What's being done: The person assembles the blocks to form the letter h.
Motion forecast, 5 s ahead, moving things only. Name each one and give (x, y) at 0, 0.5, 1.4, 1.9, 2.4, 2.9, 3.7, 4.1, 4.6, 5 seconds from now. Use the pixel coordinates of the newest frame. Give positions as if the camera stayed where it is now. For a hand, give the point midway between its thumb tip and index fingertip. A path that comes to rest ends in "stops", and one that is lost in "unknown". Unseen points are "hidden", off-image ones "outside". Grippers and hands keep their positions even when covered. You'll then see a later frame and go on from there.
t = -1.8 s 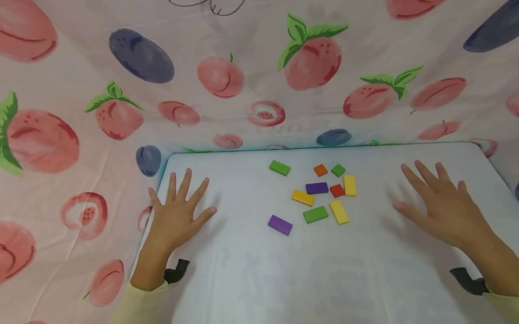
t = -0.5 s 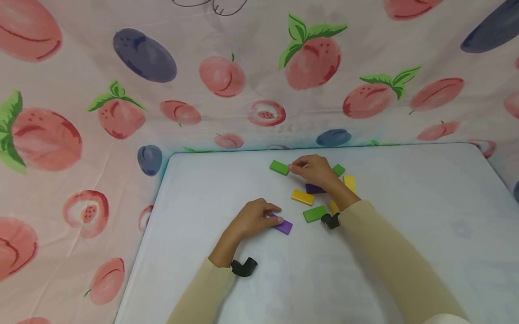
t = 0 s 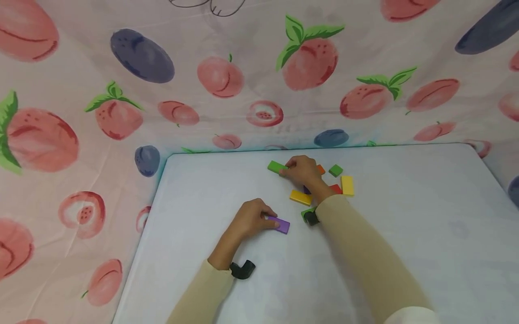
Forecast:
green rectangular block: (278, 167) (282, 170) (280, 188) (279, 198) (280, 202) (279, 202) (276, 207) stops
right hand: (285, 170) (287, 174) (279, 186) (277, 197) (278, 201) (278, 201) (279, 206) stops

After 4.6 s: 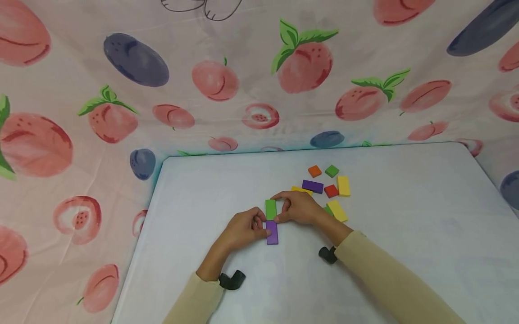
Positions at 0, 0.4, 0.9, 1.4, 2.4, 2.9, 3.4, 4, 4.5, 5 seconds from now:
right hand: (274, 209) (275, 209) (275, 210) (275, 209) (275, 209) (278, 205) (298, 190) (301, 191) (300, 192) (298, 196)

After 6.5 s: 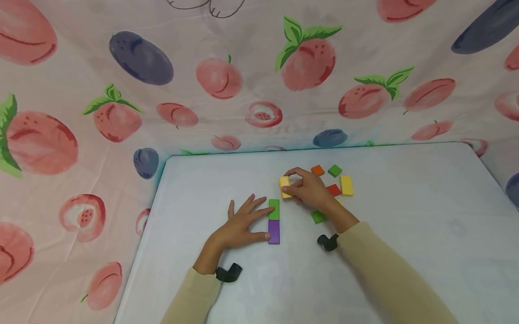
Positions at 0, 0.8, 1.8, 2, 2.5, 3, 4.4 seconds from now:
golden yellow rectangular block: (285, 187) (277, 186) (276, 187) stops

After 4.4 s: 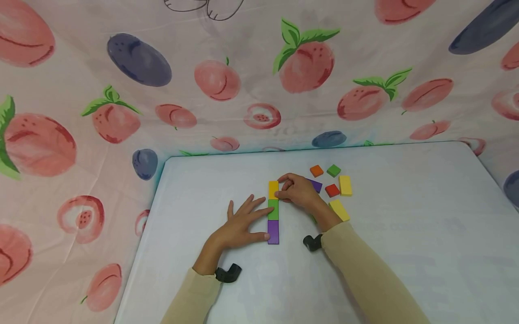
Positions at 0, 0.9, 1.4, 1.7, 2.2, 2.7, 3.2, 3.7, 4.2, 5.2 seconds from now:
dark purple rectangular block: (316, 186) (316, 186) (316, 186) (316, 186) (316, 186) (316, 186) (316, 186) (311, 184) (311, 184) (307, 180)
right hand: (277, 188) (277, 187) (277, 187) (277, 188) (277, 188) (283, 179) (305, 173) (312, 180) (311, 182) (304, 177)

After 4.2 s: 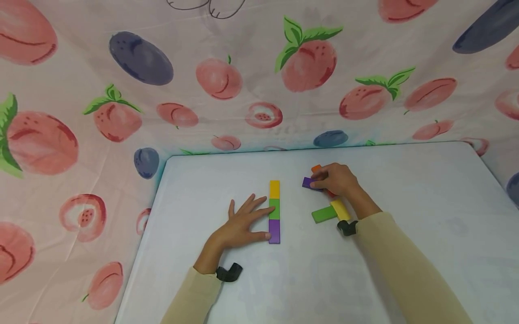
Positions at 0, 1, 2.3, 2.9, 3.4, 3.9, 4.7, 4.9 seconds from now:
dark purple rectangular block: (312, 184) (308, 179) (284, 167) (281, 170) (280, 170) stops
right hand: (313, 181) (305, 176) (286, 164) (283, 166) stops

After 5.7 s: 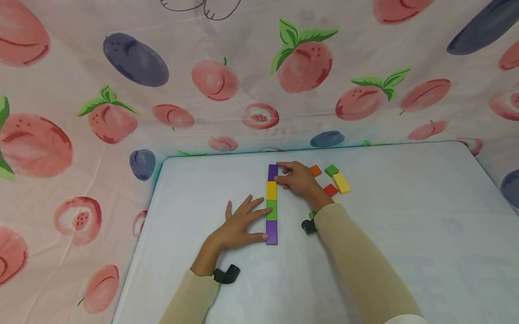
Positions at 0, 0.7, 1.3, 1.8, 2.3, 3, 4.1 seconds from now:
right hand: (276, 171) (276, 170) (276, 170) (276, 171) (276, 171) (278, 169) (319, 207)

